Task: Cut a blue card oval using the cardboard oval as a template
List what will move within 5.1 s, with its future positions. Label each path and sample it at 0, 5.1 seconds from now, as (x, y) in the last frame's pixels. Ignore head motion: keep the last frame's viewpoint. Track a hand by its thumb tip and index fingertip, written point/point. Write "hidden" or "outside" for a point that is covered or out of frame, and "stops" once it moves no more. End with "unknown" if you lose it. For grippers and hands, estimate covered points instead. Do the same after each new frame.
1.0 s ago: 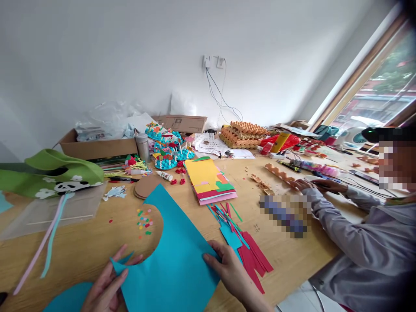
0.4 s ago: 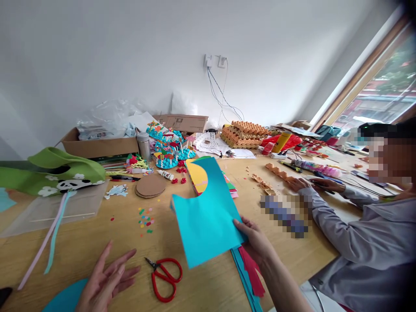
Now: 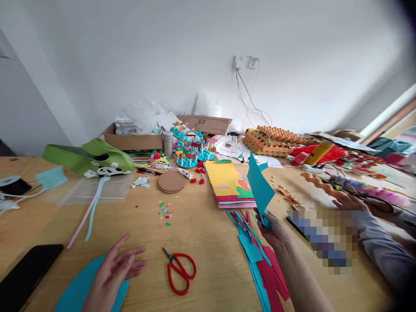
blue card sheet with curved cutout: (260, 188) (224, 178)
right hand: (258, 211)/(260, 208) (239, 197)/(234, 196)

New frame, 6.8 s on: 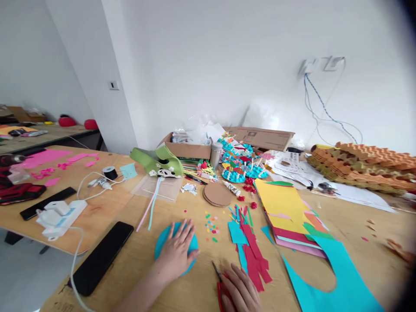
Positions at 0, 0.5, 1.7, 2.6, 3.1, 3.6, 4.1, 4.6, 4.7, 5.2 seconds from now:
red-handled scissors: (220, 288) (219, 284) (219, 287) (218, 289) (218, 303) (227, 308) stops
bunch of blue card strips: (242, 257) (242, 257) (242, 257) (242, 257) (242, 257) (242, 257) (242, 257) (242, 257) (245, 258) (251, 260)
bunch of red card strips: (255, 258) (255, 258) (255, 258) (255, 258) (255, 258) (256, 263) (259, 246) (267, 232) stops
left hand: (197, 251)/(196, 228) (193, 242)/(195, 223) (192, 242)/(190, 222) (192, 253)/(194, 232) (194, 251)/(200, 237) (220, 243)/(224, 228) (217, 244)/(222, 229) stops
right hand: (225, 294)/(221, 280) (223, 292)/(223, 279) (226, 290)/(223, 280) (224, 296)/(220, 284) (229, 302)/(222, 289) (243, 245)/(247, 226) (250, 239)/(239, 235) (240, 245)/(246, 238) (239, 254)/(245, 240) (253, 255)/(248, 233)

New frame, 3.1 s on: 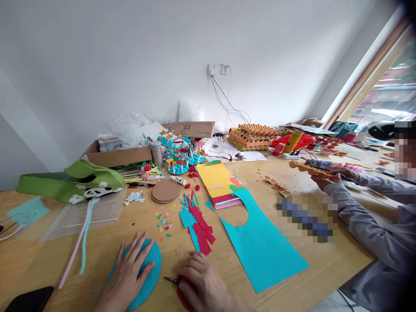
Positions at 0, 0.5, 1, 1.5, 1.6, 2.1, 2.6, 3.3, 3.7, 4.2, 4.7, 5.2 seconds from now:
bunch of blue card strips: (194, 239) (194, 239) (194, 239) (194, 239) (193, 236) (198, 235) (198, 233) (195, 223) (202, 222) (209, 223) (200, 218) (166, 243)
bunch of red card strips: (202, 231) (203, 235) (199, 218) (191, 221) stops
small blue card rectangle: (187, 218) (187, 218) (187, 218) (187, 218) (187, 218) (187, 218) (187, 218) (190, 212) (192, 210) (184, 222) (190, 202) (183, 216)
left hand: (150, 260)/(155, 242) (170, 238)/(172, 221) (169, 239)/(171, 223) (169, 240)/(171, 224) (169, 241)/(171, 224) (170, 241)/(173, 225) (170, 241)/(173, 225) (170, 241)/(174, 225) (169, 241)/(173, 225) (175, 240)/(176, 230) (181, 243)/(189, 245) (172, 236)/(173, 223)
right hand: (184, 284)/(177, 277) (194, 226)/(194, 209) (198, 218)/(190, 220) (191, 228)/(195, 219) (192, 235)/(194, 221) (202, 230)/(196, 214) (204, 230)/(203, 230) (205, 241)/(199, 230) (206, 230)/(202, 218) (215, 228)/(211, 214) (205, 231)/(202, 213) (194, 270)/(177, 247)

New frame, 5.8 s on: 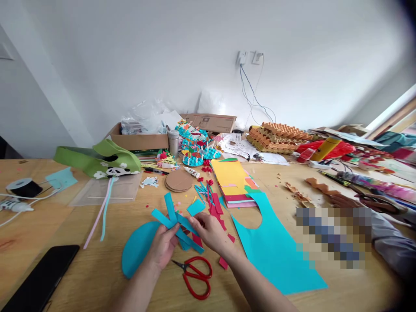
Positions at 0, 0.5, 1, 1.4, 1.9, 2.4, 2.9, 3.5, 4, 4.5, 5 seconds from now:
bunch of blue card strips: (179, 227) (177, 224) (178, 223) (184, 226) (178, 230) (180, 229) (173, 223) (172, 226) (187, 240) (193, 241) (197, 240)
left hand: (181, 222)/(181, 208) (174, 217)/(177, 205) (174, 216)/(182, 206) (172, 216)/(180, 209) (160, 211)/(182, 210) (168, 213)/(180, 212) (150, 218)/(180, 212) (168, 215)/(176, 216) (181, 224)/(178, 211) (187, 239)/(193, 241) (195, 242)/(193, 241)
right hand: (189, 220)/(191, 228) (185, 216)/(184, 223) (181, 222)/(183, 227) (193, 209)/(200, 219) (181, 230)/(181, 231) (180, 224)/(180, 234) (177, 229)/(179, 232) (177, 238)/(176, 235) (207, 245)/(202, 244) (205, 246)/(203, 244) (208, 244)/(206, 244)

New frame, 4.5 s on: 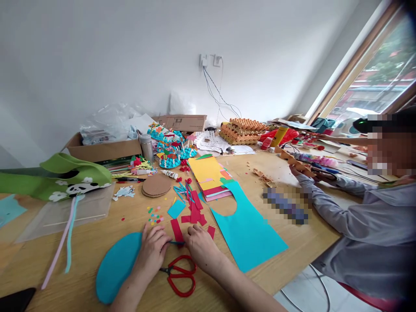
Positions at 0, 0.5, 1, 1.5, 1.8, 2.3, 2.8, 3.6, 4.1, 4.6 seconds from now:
bunch of blue card strips: (176, 243) (178, 240) (194, 243) (229, 236) (244, 240) (264, 252) (262, 257) (238, 239) (188, 231) (188, 231)
left hand: (169, 242)/(175, 242) (175, 243)/(174, 243) (181, 238)/(181, 220) (222, 238)/(224, 248) (238, 253)/(231, 250) (249, 253)/(247, 252) (247, 259)/(246, 257) (229, 255)/(227, 250) (183, 244)/(184, 240) (184, 245)/(184, 237)
right hand: (188, 244)/(186, 243) (189, 241)/(187, 241) (196, 233)/(193, 236) (234, 219)/(235, 225) (253, 225)/(257, 233) (282, 238)/(287, 247) (282, 249)/(286, 254) (253, 213)/(253, 216) (180, 203)/(180, 199) (241, 191)/(245, 192)

